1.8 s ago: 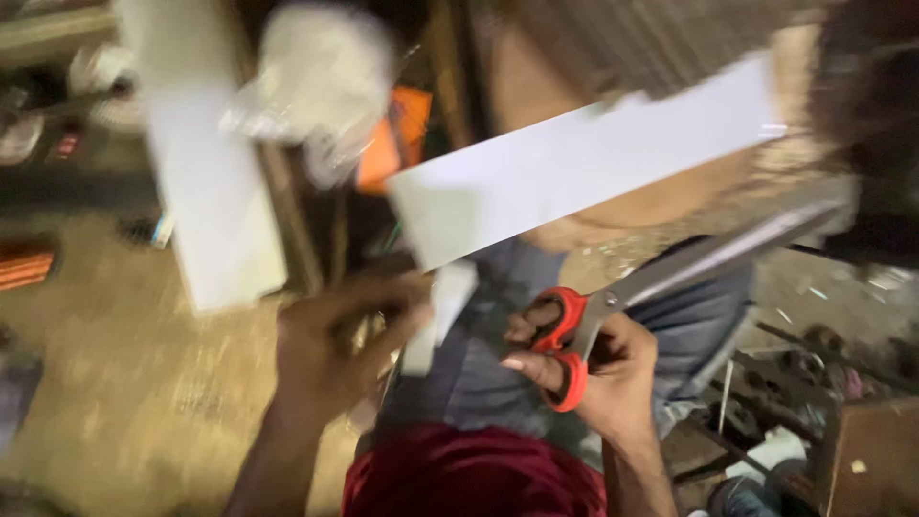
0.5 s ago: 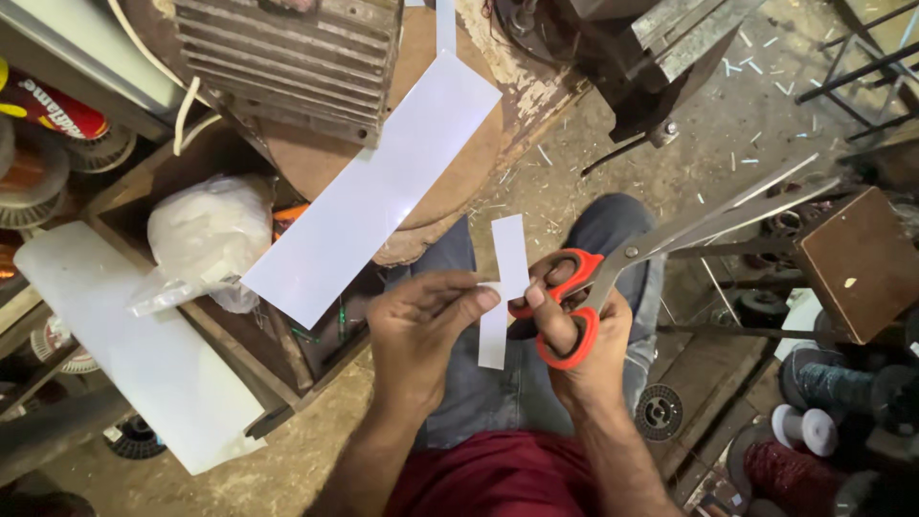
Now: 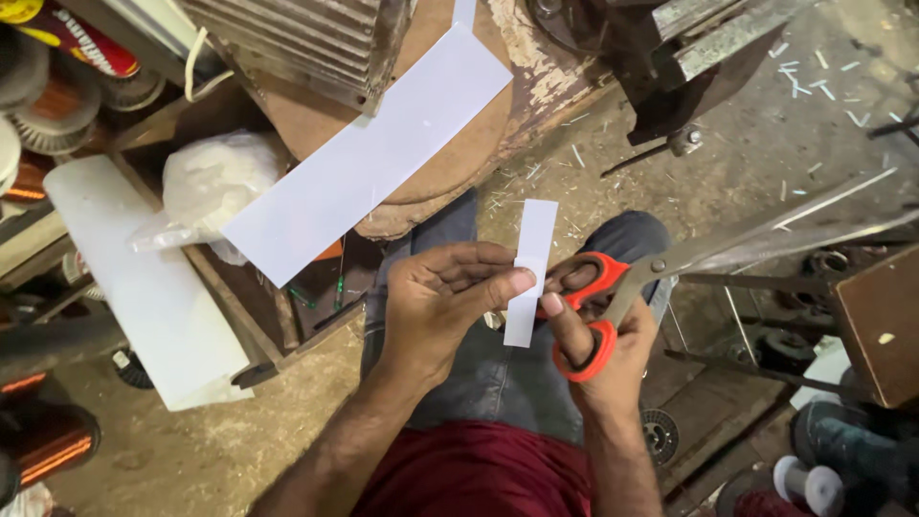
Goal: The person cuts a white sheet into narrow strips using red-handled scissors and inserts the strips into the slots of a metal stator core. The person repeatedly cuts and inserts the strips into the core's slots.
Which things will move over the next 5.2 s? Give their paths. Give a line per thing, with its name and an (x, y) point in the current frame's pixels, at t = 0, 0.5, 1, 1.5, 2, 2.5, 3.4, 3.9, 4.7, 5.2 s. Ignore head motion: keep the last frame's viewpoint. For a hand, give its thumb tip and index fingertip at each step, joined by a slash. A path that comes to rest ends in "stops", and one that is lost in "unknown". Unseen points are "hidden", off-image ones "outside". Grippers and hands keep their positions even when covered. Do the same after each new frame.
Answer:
red-handled scissors: (656, 266) (544, 315) (517, 332) (515, 329) (514, 335) (510, 334) (512, 319) (573, 210) (518, 171) (472, 345)
long white sheet: (370, 158) (370, 158) (370, 158) (370, 158) (370, 158) (370, 158) (370, 158) (370, 158) (283, 188) (271, 200)
narrow white template strip: (521, 306) (522, 299) (512, 289) (511, 294) (507, 291) (503, 291) (499, 301) (452, 310) (297, 302) (293, 310)
narrow white strip: (536, 244) (535, 227) (520, 218) (510, 218) (502, 218) (494, 216) (491, 225) (496, 247) hidden hidden
left hand: (515, 282)/(511, 255) (515, 269)/(511, 244) (504, 261)/(498, 235) (506, 266)/(489, 216) (500, 267)/(484, 217) (497, 267)/(478, 215) (492, 277)/(477, 224) (450, 299)/(441, 269) (273, 291)/(274, 280) (277, 301)/(265, 293)
right hand: (549, 303)/(569, 286) (500, 389)/(507, 339) (490, 417)/(487, 352) (476, 408)/(487, 356) (475, 395)/(501, 374) (472, 390)/(499, 374) (476, 377)/(499, 358) (509, 260)/(527, 244) (466, 222)/(487, 205) (488, 427)/(478, 371)

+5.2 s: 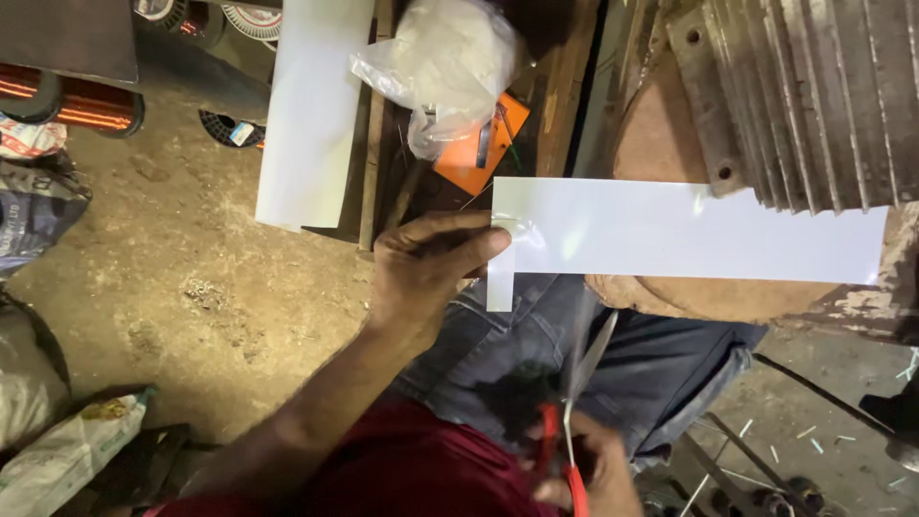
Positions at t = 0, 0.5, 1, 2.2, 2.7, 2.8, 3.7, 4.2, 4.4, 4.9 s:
red-handled scissors: (569, 402) (524, 340) (515, 326) (516, 324) (516, 320) (516, 320) (864, 318) (899, 354) (703, 382) (547, 349)
long white sheet: (686, 233) (691, 229) (699, 235) (701, 235) (706, 235) (708, 236) (685, 225) (698, 227) stops
narrow white template strip: (501, 266) (510, 267) (509, 271) (508, 277) (508, 276) (509, 276) (485, 304) (522, 260) stops
narrow white strip: hidden hidden hidden hidden (508, 210) (508, 211) (746, 279) hidden hidden hidden
left hand: (497, 245)/(488, 224) (505, 245)/(498, 207) (504, 251)/(495, 205) (504, 253)/(494, 204) (503, 254)/(495, 202) (505, 255)/(495, 201) (484, 281)/(478, 255) (517, 238)/(509, 215) stops
right hand: (538, 487)/(548, 420) (496, 421)/(499, 362) (476, 407)/(493, 363) (473, 398)/(502, 380) (472, 382)/(503, 376) (471, 380)/(505, 378) (766, 304)/(799, 305) (785, 330)/(810, 333) (616, 400)/(639, 385) (511, 429)/(520, 389)

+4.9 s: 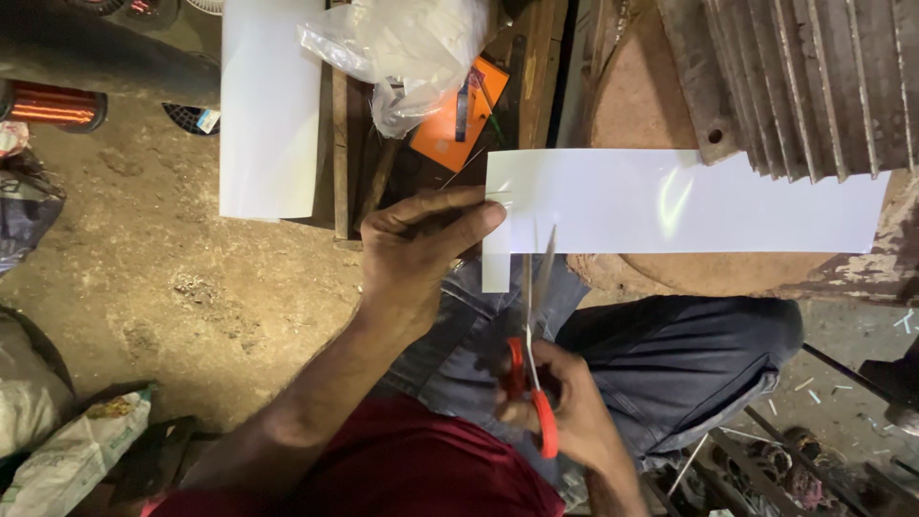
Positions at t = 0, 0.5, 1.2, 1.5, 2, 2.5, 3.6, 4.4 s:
red-handled scissors: (528, 330) (507, 308) (507, 304) (506, 301) (507, 303) (508, 289) outside (558, 356)
narrow white template strip: (495, 244) (495, 241) (496, 243) (498, 244) (501, 247) (502, 247) (507, 276) (514, 227)
left hand: (486, 222)/(477, 196) (488, 220)/(476, 179) (495, 220)/(483, 170) (495, 222)/(483, 169) (498, 222)/(485, 166) (497, 222)/(485, 164) (509, 246)/(502, 220) (512, 197)/(508, 169)
right hand: (495, 415)/(503, 372) (464, 394)/(486, 353) (463, 381)/(499, 362) (463, 379)/(495, 365) (463, 382)/(497, 366) (464, 363)/(491, 347) outside (511, 429)/(531, 397)

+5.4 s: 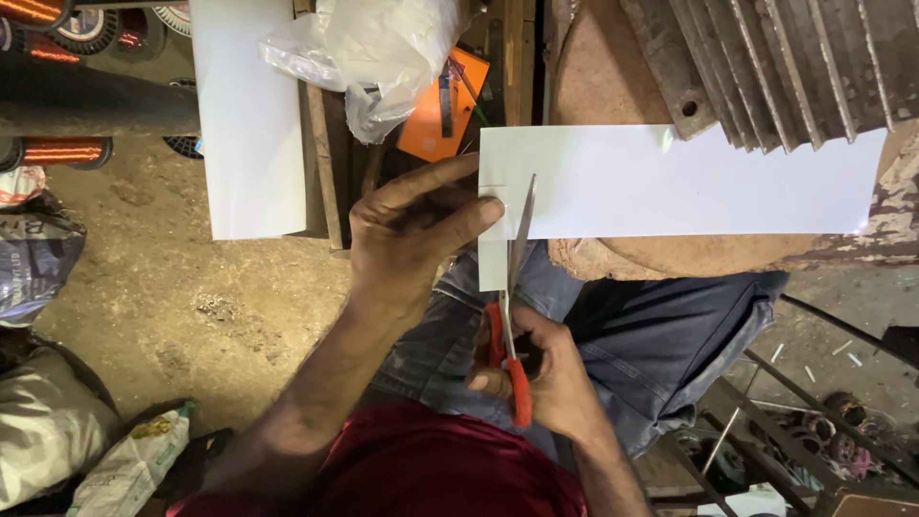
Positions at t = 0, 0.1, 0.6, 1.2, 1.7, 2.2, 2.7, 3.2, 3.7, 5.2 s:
red-handled scissors: (505, 299) (505, 299) (503, 294) (506, 297) (507, 299) (507, 300) (509, 281) (509, 281) (510, 285) (765, 370)
long white sheet: (678, 181) (679, 183) (681, 178) (683, 178) (688, 178) (688, 179) (698, 181) (706, 179) stops
narrow white template strip: (492, 240) (494, 240) (494, 239) (497, 241) (499, 239) (497, 213) (499, 215) (500, 216) (497, 219) (543, 232)
left hand: (488, 215)/(477, 163) (490, 216)/(478, 162) (489, 217)/(475, 156) (493, 219)/(480, 156) (491, 213)/(476, 168) (484, 185)/(473, 164) (485, 186)/(472, 168) (485, 186)/(473, 170) (477, 185)/(466, 170) (544, 202)/(532, 167)
right hand: (464, 386)/(485, 340) (464, 382)/(482, 340) (461, 375)/(489, 344) (463, 373)/(499, 358) (465, 371)/(498, 361) (467, 379)/(498, 364) (472, 369)/(498, 338) (468, 360)/(503, 350) (469, 362)/(503, 351) (676, 360)/(694, 352)

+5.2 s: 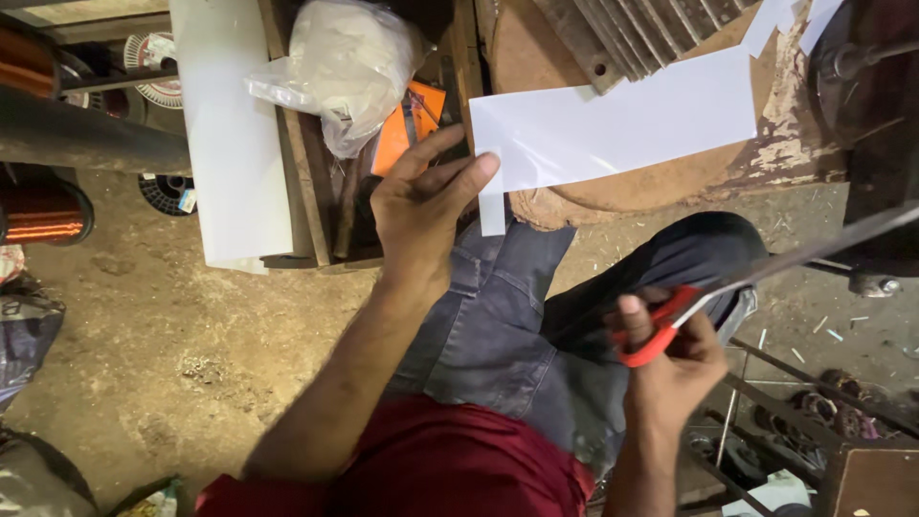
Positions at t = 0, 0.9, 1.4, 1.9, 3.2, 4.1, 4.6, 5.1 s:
red-handled scissors: (707, 293) (521, 345) (463, 295) (446, 282) (449, 284) (445, 261) (444, 258) (515, 266)
long white sheet: (615, 126) (537, 154) (543, 156) (544, 155) (546, 155) (548, 154) (554, 153) (556, 152)
narrow white template strip: (491, 194) (418, 220) (420, 221) (419, 222) (419, 224) (416, 204) (416, 202) (422, 240)
narrow white strip: hidden hidden hidden hidden hidden hidden (406, 162) (428, 205)
left hand: (487, 166)/(473, 141) (410, 200)/(398, 184) (411, 203)/(397, 182) (412, 200)/(395, 170) (413, 204)/(396, 176) (406, 180)/(388, 159) (406, 183)/(388, 159) (411, 214)/(400, 195)
right hand: (631, 300)/(647, 294) (512, 430)/(501, 371) (442, 374)/(452, 337) (420, 365)/(436, 326) (421, 350)/(451, 343) (420, 339)/(444, 318) (418, 328)/(448, 320) (445, 321)/(465, 295)

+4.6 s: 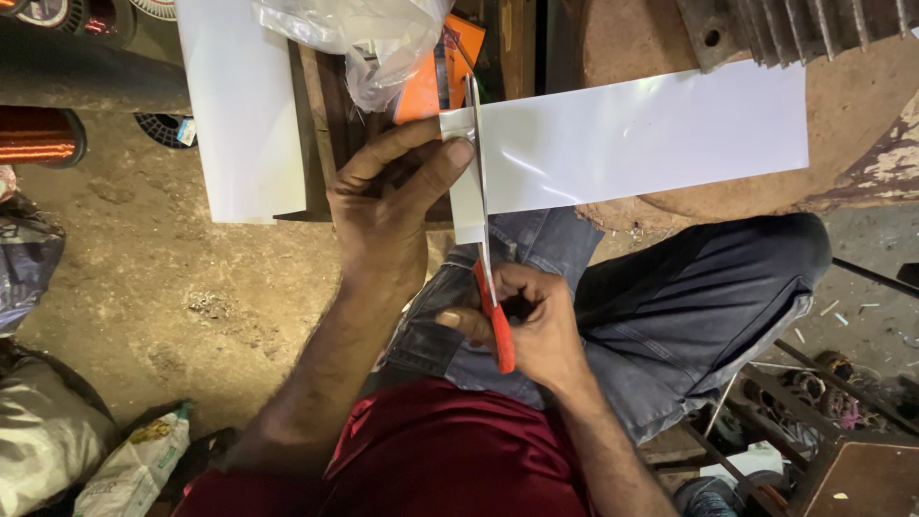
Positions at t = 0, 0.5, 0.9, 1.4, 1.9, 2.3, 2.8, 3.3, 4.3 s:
red-handled scissors: (484, 247) (575, 276) outside (841, 279) (535, 322) (505, 275) (503, 272) (502, 271) (499, 249)
narrow white template strip: (465, 188) (468, 236) (467, 253) (490, 211) (482, 209) (480, 209) (485, 212) (487, 212) (483, 188)
narrow white strip: (458, 138) (479, 194) outside hidden hidden hidden hidden hidden hidden
left hand: (454, 163)/(437, 132) (459, 204)/(446, 178) (463, 223)/(449, 192) (480, 178)/(464, 159) (476, 180)/(465, 154) (478, 185)/(460, 140) (483, 186)/(466, 134) (486, 184)/(466, 132) (474, 157)/(459, 119)
right hand: (450, 324)/(483, 317) (488, 332)/(512, 303) outside (711, 289)/(741, 282) (521, 409)/(516, 366) (472, 365)/(491, 328) (466, 353)/(490, 329) (463, 345)/(494, 339) (465, 332)/(488, 308)

